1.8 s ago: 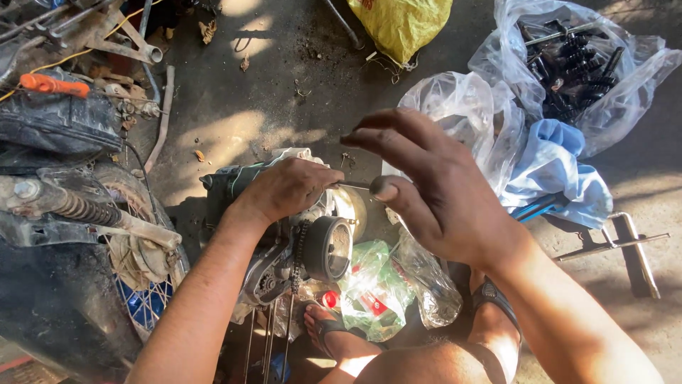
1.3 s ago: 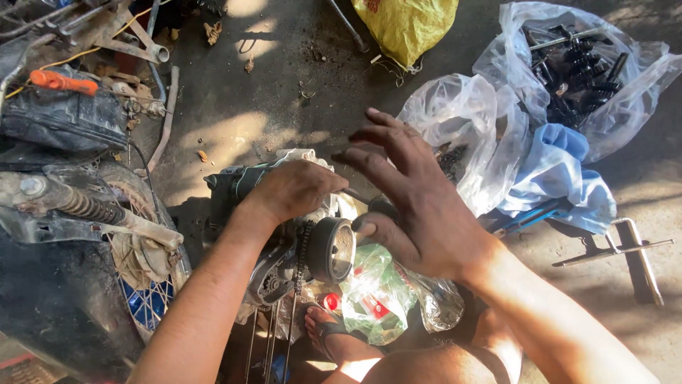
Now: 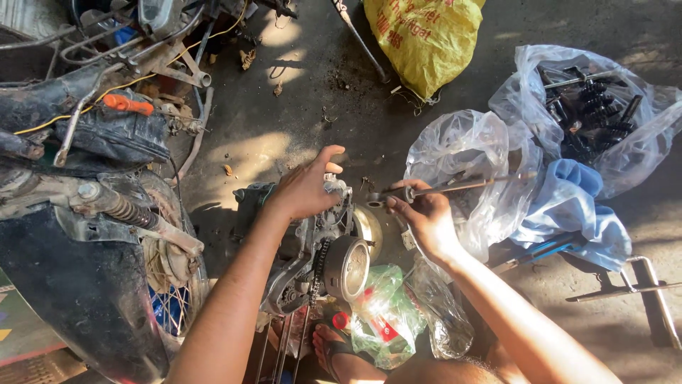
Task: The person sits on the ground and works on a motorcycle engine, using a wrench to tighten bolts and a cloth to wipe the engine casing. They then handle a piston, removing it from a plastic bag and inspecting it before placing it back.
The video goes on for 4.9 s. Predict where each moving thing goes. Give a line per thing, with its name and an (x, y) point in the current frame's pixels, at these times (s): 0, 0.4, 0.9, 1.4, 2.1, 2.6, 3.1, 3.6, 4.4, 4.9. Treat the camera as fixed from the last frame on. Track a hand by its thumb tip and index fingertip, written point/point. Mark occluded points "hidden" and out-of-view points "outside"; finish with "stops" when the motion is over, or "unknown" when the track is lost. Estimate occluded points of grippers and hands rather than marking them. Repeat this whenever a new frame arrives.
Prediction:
black-handled screwdriver: (432, 191) (421, 190) (425, 191) (429, 203) (363, 184) (353, 187) (542, 234) (579, 253) stops
clear plastic bag of small parts: (467, 176) (467, 176) (467, 176) (467, 176) (467, 176) (467, 176) (467, 176) (467, 176) (467, 176) (457, 222)
left hand: (335, 199)/(337, 147) (338, 201)/(339, 142) (339, 201)/(338, 142) (339, 199)/(338, 143) (333, 167)/(326, 133) (334, 162)/(335, 131) (336, 163)/(328, 133) stops
right hand: (392, 202)/(393, 194) (378, 190)/(384, 178) (376, 190)/(382, 182) (380, 199)/(387, 189) (351, 213)/(353, 194) (351, 210)/(358, 194) (526, 250)/(523, 247) (504, 245)/(507, 223) (445, 277)/(440, 267) (456, 224)/(452, 200)

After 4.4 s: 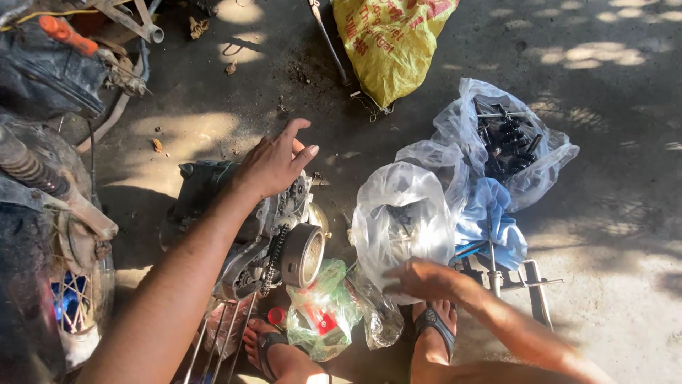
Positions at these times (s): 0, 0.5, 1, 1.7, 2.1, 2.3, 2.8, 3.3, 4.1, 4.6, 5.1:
clear plastic bag of small parts: (407, 219) (412, 223) (419, 229) (420, 223) (419, 224) (419, 221) (426, 231) (426, 230) (427, 226) (426, 227) (419, 230)
left hand: (314, 150)/(302, 122) (315, 153)/(303, 125) (317, 154)/(305, 127) (320, 157)/(309, 132) (320, 157)/(309, 131) (321, 156)/(309, 131) (321, 159)/(310, 132) (321, 158)/(310, 133) (323, 159)/(313, 134) stops
right hand: (394, 272)/(389, 263) (400, 225)/(398, 203) (417, 217)/(413, 205) (406, 217)/(404, 205) (419, 206)/(416, 197) (414, 209)/(411, 200) (432, 194)/(430, 194) (423, 202)/(429, 197) (428, 198)/(424, 196) (416, 211)/(420, 195) (410, 214)/(415, 198)

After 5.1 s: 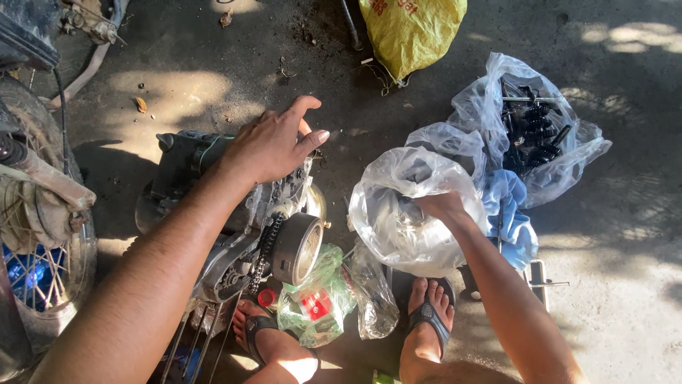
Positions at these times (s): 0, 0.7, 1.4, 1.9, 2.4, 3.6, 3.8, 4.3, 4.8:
motorcycle engine: (237, 207) (232, 219) (226, 233) (224, 233) (222, 218) (230, 202) (228, 200) (204, 227) (211, 218)
left hand: (324, 137)/(312, 104) (329, 132)/(315, 100) (192, 307)/(189, 287) outside (183, 365)/(189, 348) (157, 313)/(147, 273) (149, 305)/(136, 270) (282, 332)/(276, 301) (307, 274)/(282, 254)
right hand: (410, 191)/(416, 173) (417, 194)/(423, 168) (285, 342)/(268, 292) outside/(224, 347) (277, 365)/(256, 374) (118, 265)/(110, 232) (107, 257)/(107, 226) (67, 291)/(119, 239) (155, 199)/(164, 184)

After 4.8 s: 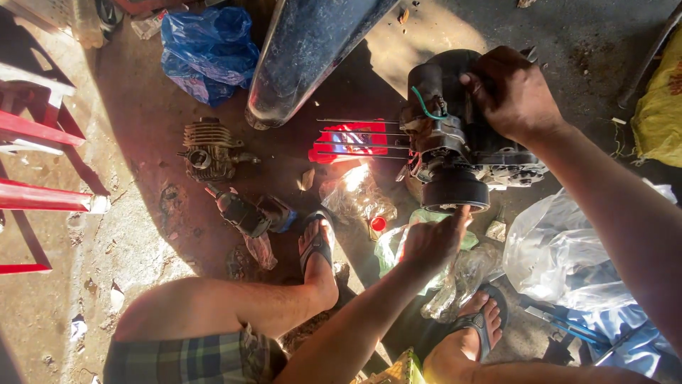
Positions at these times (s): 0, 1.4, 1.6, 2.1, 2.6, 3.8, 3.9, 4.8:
motorcycle engine: (471, 128) (471, 129) (473, 130) (478, 138) (470, 136) (491, 130) stops
light blue cloth: (623, 339) (623, 339) (623, 339) (623, 339) (623, 339) (623, 339) (623, 339) (659, 363)
left hand: (461, 230)/(465, 199) (480, 237)/(473, 203) (465, 247)/(464, 228) (343, 228)/(349, 226) (330, 201)/(332, 196) (281, 220)/(286, 207) (271, 228)/(286, 215) (415, 202)/(437, 196)
right hand: (468, 79)/(475, 74) (470, 83)/(477, 77) (477, 88)/(486, 80) (483, 94)/(494, 94) (484, 86)/(492, 92) (513, 275)/(546, 268) (521, 280)/(555, 277) (475, 300)/(482, 306)

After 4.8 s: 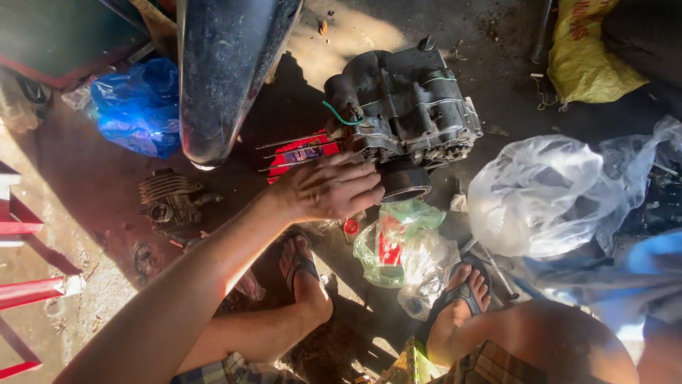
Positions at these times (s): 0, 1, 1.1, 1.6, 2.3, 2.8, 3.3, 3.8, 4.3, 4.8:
light blue cloth: (623, 283) (433, 244) (430, 250) (440, 229) (414, 257) (415, 250) (406, 253) (436, 262) (460, 288) (450, 260)
left hand: (357, 200)/(375, 189) (357, 193)/(373, 184) (361, 197)/(379, 184) (381, 186)/(416, 182) (368, 192)/(404, 189) (372, 187)/(406, 190) (369, 190)/(404, 187) (367, 192)/(402, 187) (376, 189)/(408, 181) (372, 189)/(408, 182)
right hand: (458, 273)/(468, 277) (380, 279)/(386, 275) (398, 270)/(386, 259) (407, 242)/(400, 214) (392, 247)/(385, 224) (358, 245)/(355, 221) (358, 248)/(355, 230) (468, 231)/(441, 216) (465, 304)/(465, 295) (426, 251)/(421, 230)

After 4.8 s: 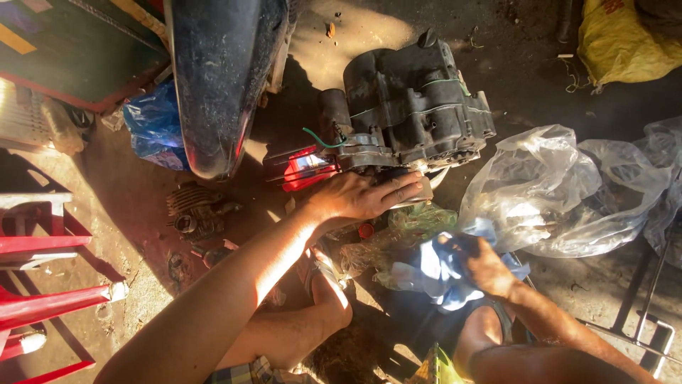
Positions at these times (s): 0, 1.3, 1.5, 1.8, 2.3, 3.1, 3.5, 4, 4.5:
light blue cloth: (448, 269) (417, 256) (425, 258) (392, 261) (411, 253) (426, 251) (425, 256) (414, 263) (373, 258)
left hand: (382, 189)/(418, 181) (374, 193)/(410, 184) (374, 195)/(412, 184) (372, 198)/(413, 184) (376, 194)/(415, 186) stops
right hand: (443, 251)/(438, 229) (443, 226)/(416, 223) (439, 238)/(409, 240) (418, 228)/(401, 218) (384, 239)/(386, 226) (439, 251)/(426, 230) (409, 239)/(411, 237) (422, 254)/(414, 228) (384, 239)/(381, 223)

